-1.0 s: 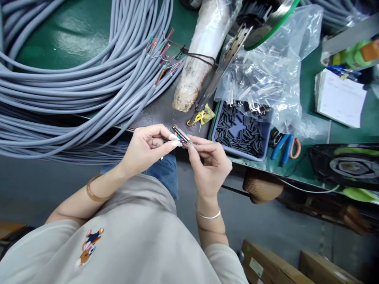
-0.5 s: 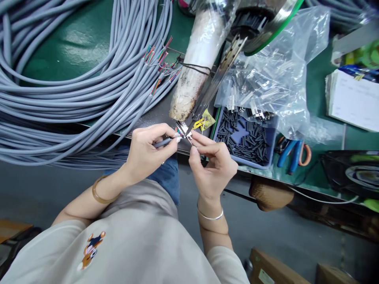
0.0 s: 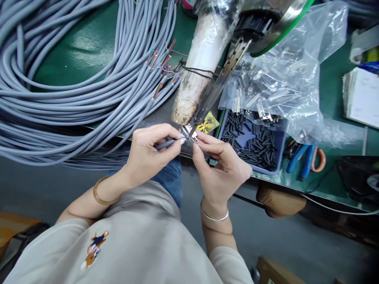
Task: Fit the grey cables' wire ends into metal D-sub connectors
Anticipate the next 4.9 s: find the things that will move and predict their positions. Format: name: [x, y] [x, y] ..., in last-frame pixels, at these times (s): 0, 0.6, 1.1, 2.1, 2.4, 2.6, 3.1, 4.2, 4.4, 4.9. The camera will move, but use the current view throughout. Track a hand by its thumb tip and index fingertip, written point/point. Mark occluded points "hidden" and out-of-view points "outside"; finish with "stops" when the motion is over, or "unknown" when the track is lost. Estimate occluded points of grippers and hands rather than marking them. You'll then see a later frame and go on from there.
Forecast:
grey cable with metal D-sub connector: [178, 140] [177, 140] [177, 141] [155, 169] [155, 169] hidden hidden hidden hidden hidden
grey cable with coloured wire ends: hidden hidden hidden hidden [148, 108] [166, 165] [168, 165] stops
thin silver solder wire: hidden hidden hidden hidden [248, 181] [227, 169] [197, 152] [199, 150] [198, 148] [196, 147]
left hand: [181, 142]/[182, 145] [179, 142]/[179, 148] [179, 142]/[181, 147] [163, 158]/[164, 156] [155, 115]/[153, 110] [168, 171]/[169, 165] [174, 174]/[173, 159] [178, 170]/[181, 169] [179, 171]/[181, 170] [181, 170]/[180, 167]

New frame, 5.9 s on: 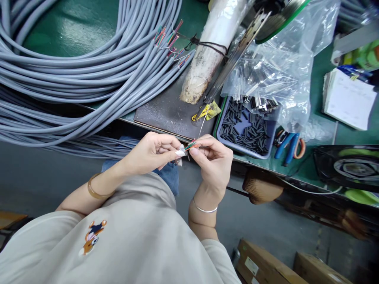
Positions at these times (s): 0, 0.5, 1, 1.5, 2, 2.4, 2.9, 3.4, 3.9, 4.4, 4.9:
grey cable with coloured wire ends: [180, 150] [176, 152] [175, 147] [177, 145] [175, 147] [177, 146] [174, 147] [174, 148] [173, 148] [178, 144] [172, 145]
left hand: [193, 157]/[183, 157] [191, 158]/[183, 156] [192, 155]/[184, 149] [192, 151]/[183, 148] [184, 151]/[184, 151] [189, 152]/[182, 151] [185, 152]/[183, 151] [184, 151]/[183, 153] [182, 150]/[183, 152] [184, 148]/[182, 142] [179, 152]/[176, 148]

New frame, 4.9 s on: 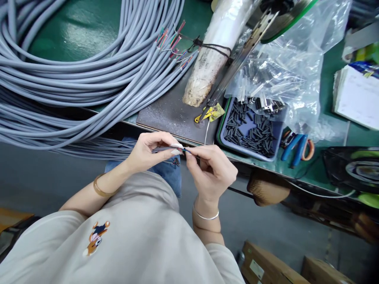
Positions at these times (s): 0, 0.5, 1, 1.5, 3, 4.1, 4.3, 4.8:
grey cable with coloured wire ends: [175, 148] [168, 154] [169, 155] [172, 154] [177, 146] [171, 149] [170, 145] [168, 139]
thin silver solder wire: [207, 134] [208, 130] [209, 132] [206, 131] [206, 133] [201, 132] [208, 134] [210, 142]
left hand: [182, 155]/[179, 151] [175, 160]/[174, 158] [181, 163]/[174, 161] [180, 158]/[181, 160] [192, 152]/[177, 146] [178, 152]/[173, 149] [176, 148]/[171, 147] [176, 141]/[170, 140]
right hand: [187, 152]/[184, 152] [181, 158]/[179, 159] [182, 159]/[180, 159] [185, 155]/[184, 159] [184, 154]/[181, 160] [188, 146]/[185, 151] [204, 146]/[198, 144] [184, 155]/[180, 146]

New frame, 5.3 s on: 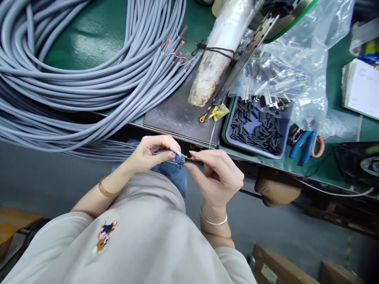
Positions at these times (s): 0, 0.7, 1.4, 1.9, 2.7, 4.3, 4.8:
grey cable with coloured wire ends: [173, 154] [174, 154] [178, 153] [180, 151] [176, 151] [156, 163] [150, 164]
thin silver solder wire: [211, 138] [210, 137] [211, 134] [211, 133] [220, 144] [231, 149] [225, 157]
left hand: [176, 158]/[180, 156] [181, 158]/[181, 157] [192, 161]/[182, 155] [194, 155]/[182, 156] [185, 154]/[177, 154] [160, 173]/[159, 174] [152, 167]/[148, 169]
right hand: [186, 161]/[190, 152] [184, 159]/[185, 157] [190, 155]/[188, 155] [191, 155]/[189, 159] [232, 150]/[220, 152] [200, 155]/[205, 149] [216, 163]/[209, 168]

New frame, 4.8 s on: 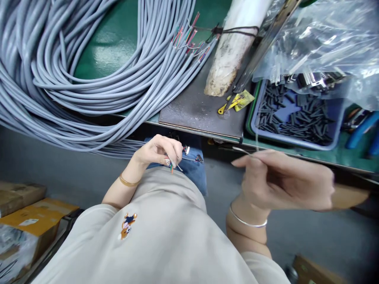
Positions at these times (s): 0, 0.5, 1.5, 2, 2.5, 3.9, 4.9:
grey cable with coloured wire ends: [168, 160] [180, 146] [196, 143] [218, 163] [194, 125] [205, 133] [210, 131]
metal D-sub connector: hidden hidden hidden hidden hidden [355, 93] [237, 125]
thin silver solder wire: [252, 150] [250, 146] [245, 138] hidden hidden hidden [261, 114]
left hand: [170, 163]/[166, 166] [183, 146]/[176, 149] [206, 145]/[194, 148] [227, 163]/[228, 171] [202, 128]/[191, 130] [216, 133]/[200, 135] [220, 133]/[211, 136]

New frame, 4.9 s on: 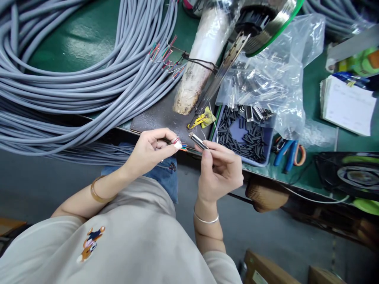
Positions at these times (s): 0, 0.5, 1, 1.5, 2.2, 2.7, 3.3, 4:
grey cable with coloured wire ends: [176, 144] [178, 135] [180, 133] [180, 132] [178, 133] stops
metal D-sub connector: [198, 141] [192, 134] [194, 131] [194, 128] [191, 133] [192, 130] [191, 131] [190, 131]
thin silver solder wire: [216, 134] [198, 143] [198, 141] [196, 140] [197, 142] [193, 139] [195, 141] [192, 138]
left hand: [184, 147]/[177, 148] [186, 137]/[178, 142] [188, 135]/[180, 139] [187, 134]/[180, 137] [186, 135]/[177, 138] [186, 134]/[178, 137] [185, 137]/[176, 139] [185, 137]/[175, 137]
right hand: [204, 152]/[206, 153] [197, 148]/[198, 155] [197, 146]/[198, 152] [195, 145]/[197, 151] [195, 147]/[198, 152] [193, 144]/[194, 149] [193, 146]/[196, 153] [192, 143]/[194, 148]

